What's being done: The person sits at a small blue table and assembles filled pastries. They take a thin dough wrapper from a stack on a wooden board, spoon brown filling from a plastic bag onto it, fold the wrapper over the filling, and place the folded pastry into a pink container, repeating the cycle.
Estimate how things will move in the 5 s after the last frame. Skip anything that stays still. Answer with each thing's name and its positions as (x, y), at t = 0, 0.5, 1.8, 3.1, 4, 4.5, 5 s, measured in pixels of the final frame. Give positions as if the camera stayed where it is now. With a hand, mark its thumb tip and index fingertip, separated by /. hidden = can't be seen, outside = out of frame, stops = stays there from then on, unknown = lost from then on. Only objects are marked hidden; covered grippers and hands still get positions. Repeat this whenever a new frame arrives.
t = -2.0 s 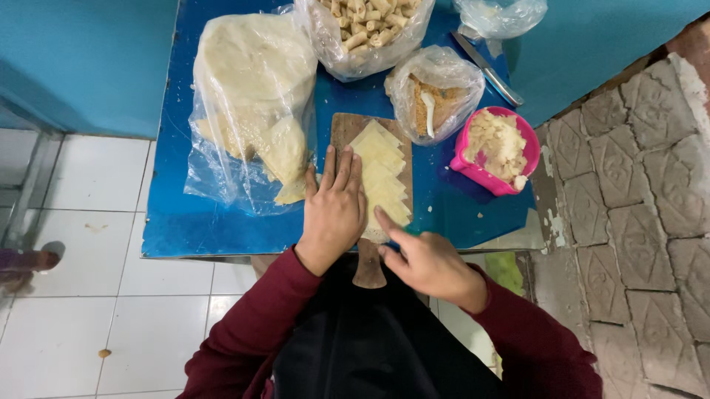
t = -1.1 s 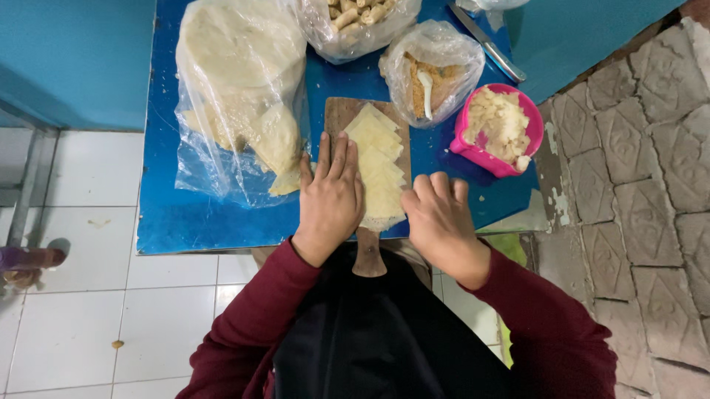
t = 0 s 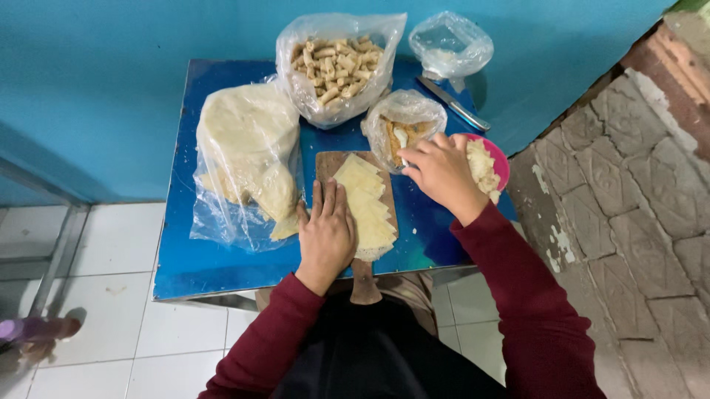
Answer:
small white plastic spoon: (402, 141) (420, 118) (426, 132) (400, 235) (406, 149) stops
left hand: (347, 213)/(338, 184) (350, 210)/(337, 178) (347, 210)/(337, 183) (348, 248)/(341, 244) (345, 245)/(337, 247) (358, 246)/(355, 226) (364, 251)/(366, 232)
right hand: (404, 170)/(401, 154) (411, 117)/(414, 115) (455, 116)/(445, 120) (417, 260)/(405, 253) (394, 247)/(404, 248) (388, 246)/(396, 245) (377, 249)/(378, 240)

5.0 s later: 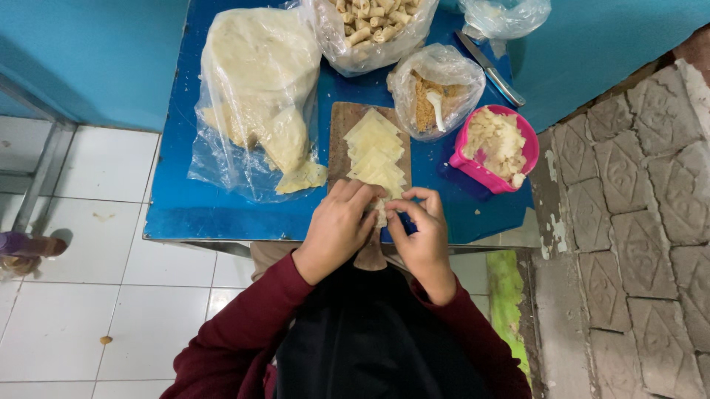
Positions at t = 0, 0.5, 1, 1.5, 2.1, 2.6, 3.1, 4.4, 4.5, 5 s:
thin pale yellow dough wrapper: (380, 212) (378, 216) (381, 208) (380, 209) (379, 206) (379, 203) (380, 195) (394, 169) hidden hidden
left hand: (376, 214)/(381, 193) (363, 219)/(373, 209) (379, 211)/(370, 203) (365, 210)/(373, 202) (375, 202)/(373, 196) (372, 197)/(373, 193) (376, 194)/(374, 188) (383, 192)/(398, 178) (386, 139)/(395, 135) outside
right hand: (388, 213)/(390, 204) (388, 215)/(386, 207) (386, 206)/(389, 206) (394, 211)/(384, 204) (387, 200)/(391, 197) (389, 199)/(389, 197) (390, 196)/(389, 191) (435, 174)/(416, 168) (445, 151)/(440, 142) (418, 135)/(422, 117)

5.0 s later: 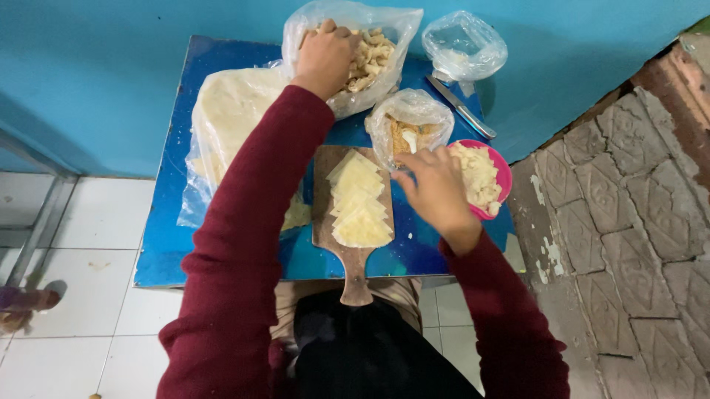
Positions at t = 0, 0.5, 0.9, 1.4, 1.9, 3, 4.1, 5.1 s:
left hand: (353, 45)/(366, 28) (370, 51)/(365, 33) (351, 197)/(353, 185) (350, 253)/(349, 243) (352, 255)/(349, 242) (361, 257)/(356, 247) (349, 241)/(349, 229) (351, 240)/(357, 233)
right hand: (394, 175)/(397, 159) (389, 182)/(390, 166) (410, 222)/(410, 205) (385, 233)/(362, 217) (383, 232)/(361, 220) (422, 255)/(404, 241) (371, 236)/(373, 231) (372, 241)/(366, 234)

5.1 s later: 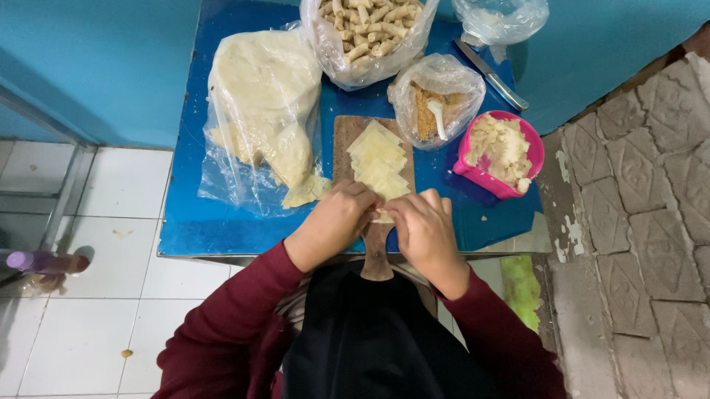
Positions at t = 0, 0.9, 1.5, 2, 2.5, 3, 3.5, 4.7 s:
thin pale yellow dough wrapper: (382, 214) (383, 194) (369, 190) (387, 209) (391, 217) (395, 213) (392, 213) (386, 213)
left hand: (372, 213)/(378, 206) (373, 201)/(376, 194) (367, 211)/(366, 186) (390, 215)/(393, 203) (391, 222)/(397, 211) (396, 222)/(400, 195) (386, 217)/(391, 193) (384, 217)/(385, 190)
right hand: (393, 214)/(387, 208) (390, 200)/(385, 192) (405, 178)/(409, 157) (472, 182)/(485, 164) (468, 176)/(471, 166) (467, 173)/(469, 166) (431, 240)/(421, 216) (437, 232)/(402, 224)

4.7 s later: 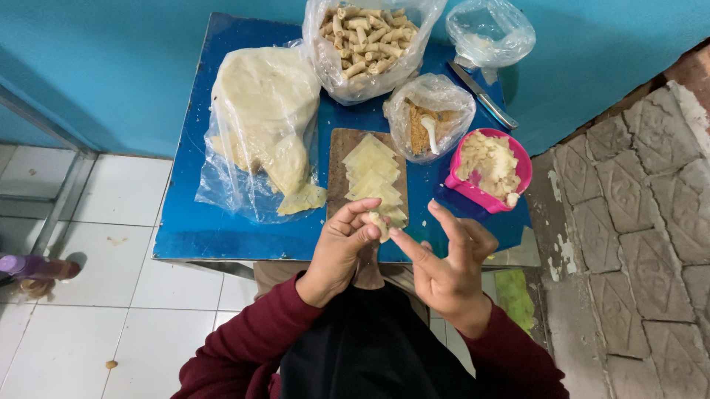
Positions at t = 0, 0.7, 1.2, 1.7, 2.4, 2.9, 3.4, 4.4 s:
thin pale yellow dough wrapper: (377, 224) (386, 234) (388, 237) (384, 237) (385, 238) (384, 237) (381, 235) hidden
left hand: (376, 228)/(377, 202) (381, 234)/(388, 217) (384, 240)/(390, 218) (384, 240)/(386, 222) (383, 241)/(385, 223) (379, 241)/(383, 223) (377, 237)/(379, 222) (389, 107)/(379, 75)
right hand: (426, 243)/(392, 235) (435, 234)/(391, 222) (442, 234)/(396, 229) (429, 244)/(388, 234) (434, 243)/(400, 229) (422, 247)/(392, 236) (427, 246)/(395, 234) (433, 254)/(415, 234)

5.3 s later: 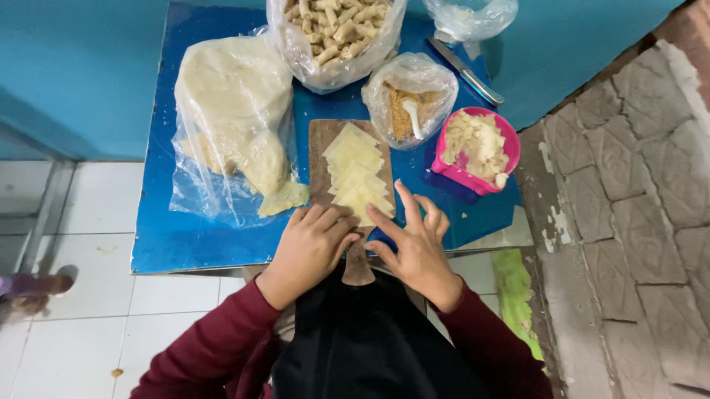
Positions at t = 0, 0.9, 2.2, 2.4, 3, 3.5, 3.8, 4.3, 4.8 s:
small white plastic spoon: (413, 116) (413, 116) (413, 116) (413, 116) (413, 116) (413, 116) (413, 116) (413, 116) (428, 82)
left hand: (357, 238)/(354, 222) (354, 242)/(354, 218) (364, 240)/(355, 205) (363, 240)/(354, 207) stops
right hand: (366, 244)/(367, 208) (448, 175)/(452, 162) (404, 202)/(377, 187) (392, 208)/(367, 184) (404, 218)/(369, 201) (397, 219)/(366, 200) (406, 209)/(372, 189) (423, 152)/(415, 125) (423, 83)/(425, 77)

